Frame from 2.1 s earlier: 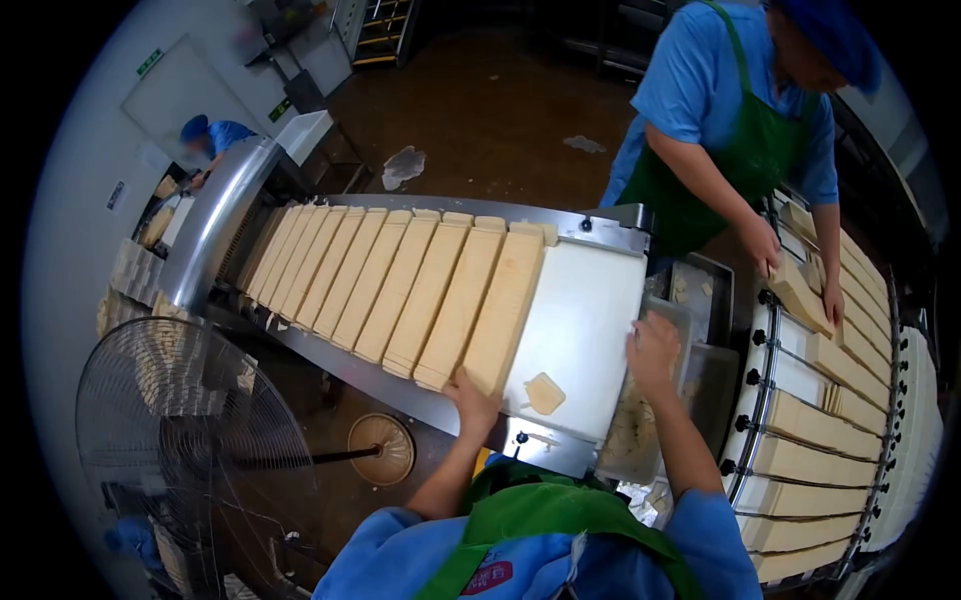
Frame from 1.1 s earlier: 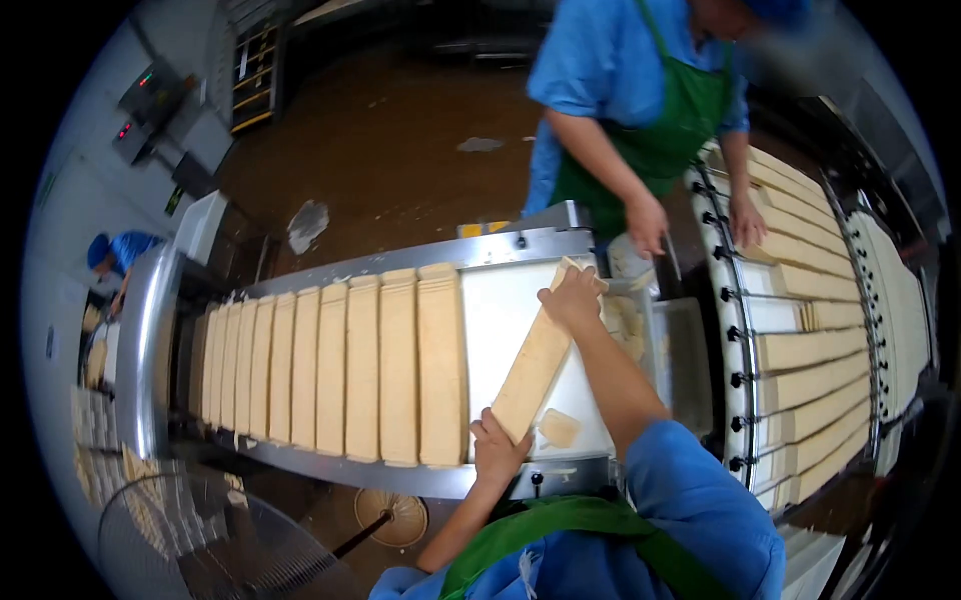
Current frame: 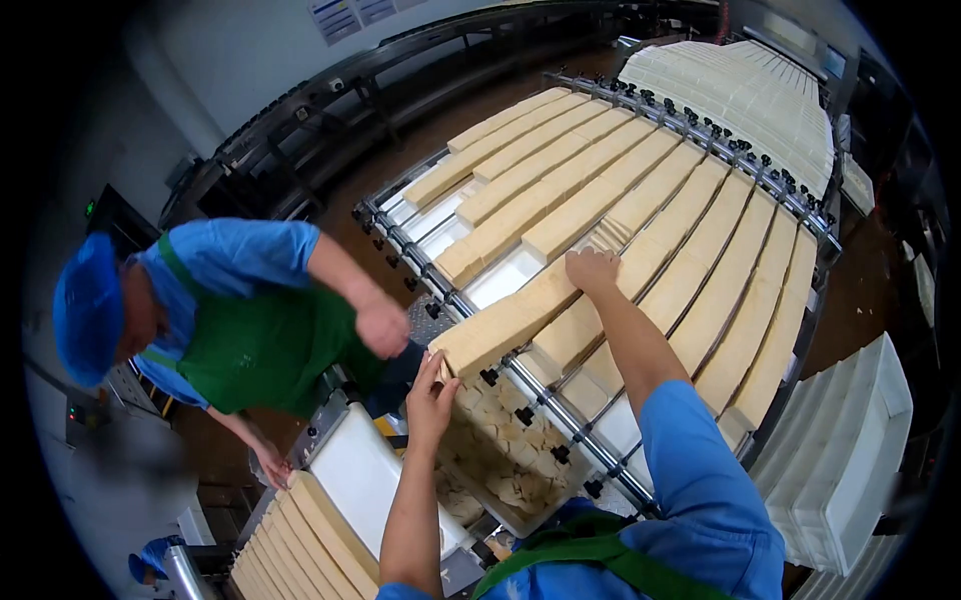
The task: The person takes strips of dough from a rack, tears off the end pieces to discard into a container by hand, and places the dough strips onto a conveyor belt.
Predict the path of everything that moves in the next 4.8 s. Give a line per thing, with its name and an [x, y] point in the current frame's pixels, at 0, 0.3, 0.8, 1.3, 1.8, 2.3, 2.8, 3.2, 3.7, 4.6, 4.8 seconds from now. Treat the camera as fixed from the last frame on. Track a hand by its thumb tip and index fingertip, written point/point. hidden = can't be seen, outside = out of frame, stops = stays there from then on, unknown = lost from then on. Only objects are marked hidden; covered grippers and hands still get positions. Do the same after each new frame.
long dough strip: [510, 318] [529, 303] [570, 273] stops
long dough strip: [318, 546] [318, 546] [318, 546] [318, 546] [318, 546] [318, 546] [352, 518] [366, 514] [395, 487] [663, 525] [670, 515]
small dough end piece: [443, 367] [461, 355] [482, 412] [503, 466] hidden hidden hidden hidden hidden hidden hidden
left hand: [456, 382]/[441, 352] [473, 365]/[460, 339] [479, 349]/[474, 324] [484, 466]/[477, 449] [401, 563]/[382, 554] [413, 553]/[394, 538] [387, 583]/[355, 585] [384, 577]/[353, 577] [397, 570]/[360, 555] outside outside
right hand: [571, 256]/[584, 257] [585, 248]/[597, 246] [494, 333]/[488, 320] [500, 335]/[501, 330] [482, 430]/[477, 423] [448, 505]/[444, 499] [352, 511]/[342, 489] [296, 500]/[290, 476] [343, 471]/[350, 431] [719, 444]/[725, 438] [724, 433]/[732, 427]

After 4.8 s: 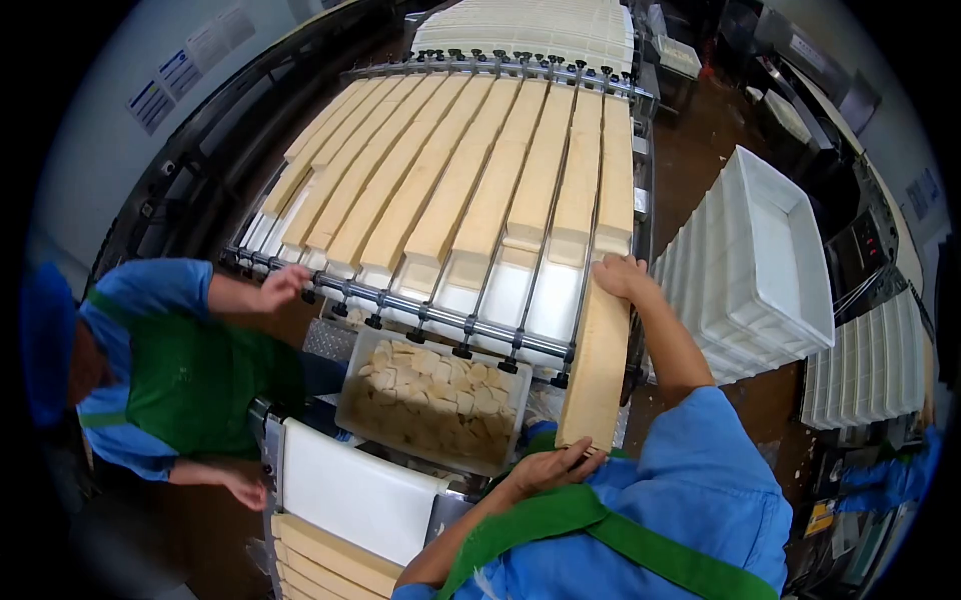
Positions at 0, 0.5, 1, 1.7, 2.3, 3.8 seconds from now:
long dough strip: [598, 360] [601, 325] [609, 307] [616, 289] [604, 286] [591, 259]
small dough end piece: hidden hidden hidden [559, 398] [471, 459] [463, 457]
left hand: [581, 466]/[605, 453] [584, 432]/[606, 416] [594, 409]/[610, 394] [546, 402]/[550, 391] [455, 456]/[450, 447] [453, 459]/[451, 447]
right hand: [597, 265]/[607, 262] [602, 251]/[610, 242] [599, 243]/[613, 218] [607, 391]/[595, 390] [597, 375]/[591, 375] [585, 368]/[577, 360]

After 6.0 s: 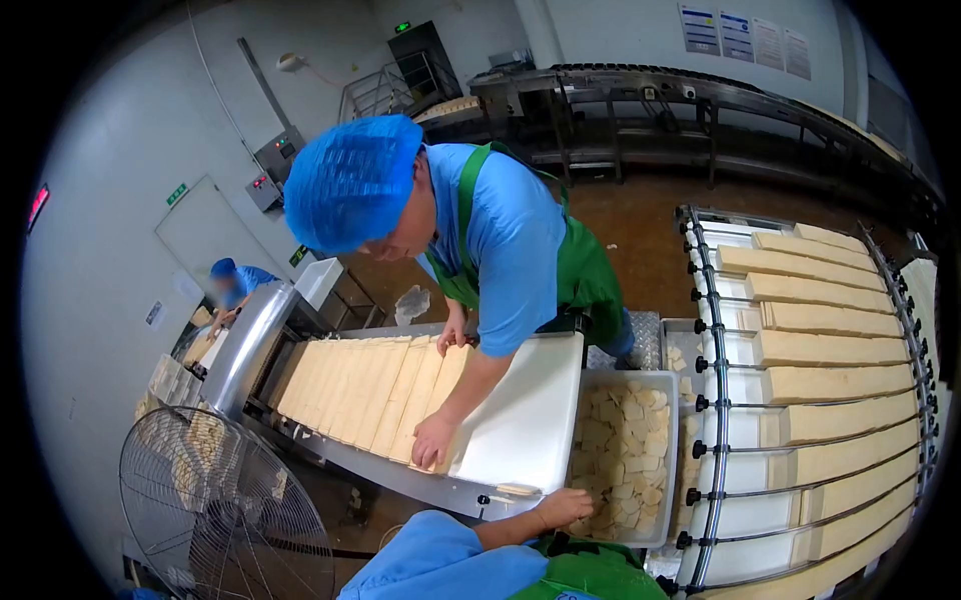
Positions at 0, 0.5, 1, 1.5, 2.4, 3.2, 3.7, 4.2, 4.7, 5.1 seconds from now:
long dough strip: [788, 570] [783, 580] [783, 586] [784, 591] [795, 586] stops
long dough strip: hidden [440, 402] [440, 402] [440, 402] [440, 402] [428, 385] [405, 374] [431, 382] [519, 407] [688, 508]

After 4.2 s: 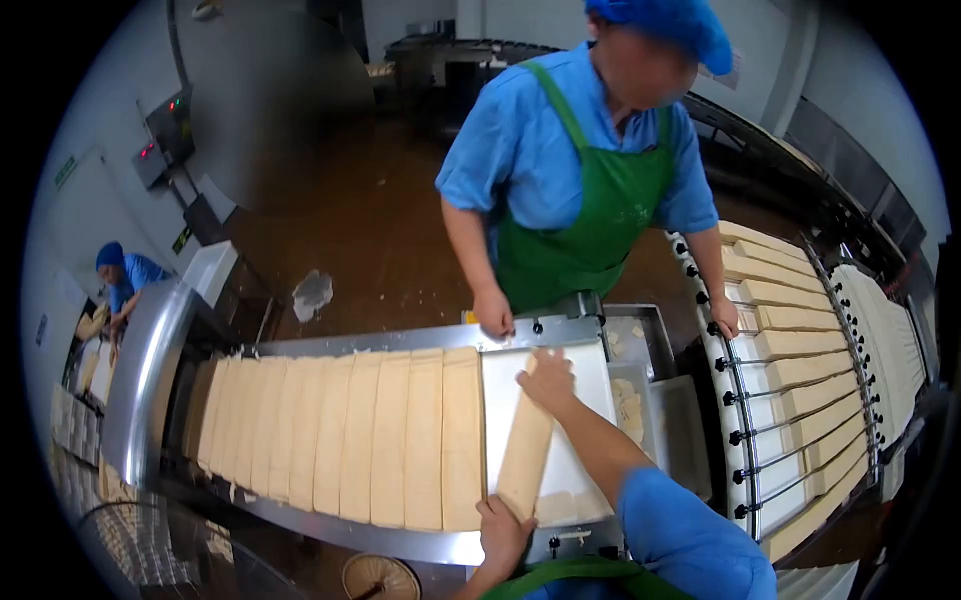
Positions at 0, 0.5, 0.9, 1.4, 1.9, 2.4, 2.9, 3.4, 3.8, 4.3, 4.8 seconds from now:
long dough strip: [527, 442] [648, 446] [776, 486] [797, 510] [803, 500] [820, 488] [809, 493] stops
long dough strip: [461, 438] [461, 438] [461, 438] [461, 438] [461, 438] [461, 438] [528, 443] [526, 439] [556, 436] [681, 435] [807, 473]
small dough end piece: hidden hidden hidden [763, 534] [776, 521] [743, 490] hidden hidden hidden hidden hidden
left hand: [535, 520]/[499, 500] [586, 500]/[561, 474] [719, 518]/[733, 481] [761, 552]/[776, 517] [772, 532]/[787, 509] [733, 501]/[745, 471] [541, 524]/[500, 516] [552, 516]/[507, 502] [564, 513]/[523, 484] [621, 490]/[608, 457] [758, 518]/[770, 485]
right hand: [522, 376]/[542, 351] [659, 402]/[687, 393] [795, 469]/[804, 479] [812, 481]/[807, 489] [812, 480]/[822, 477] [771, 496]/[790, 478] [657, 454]/[668, 423] [500, 377]/[507, 348] [543, 368]/[563, 345] [700, 401]/[726, 395] [810, 451]/[806, 461]

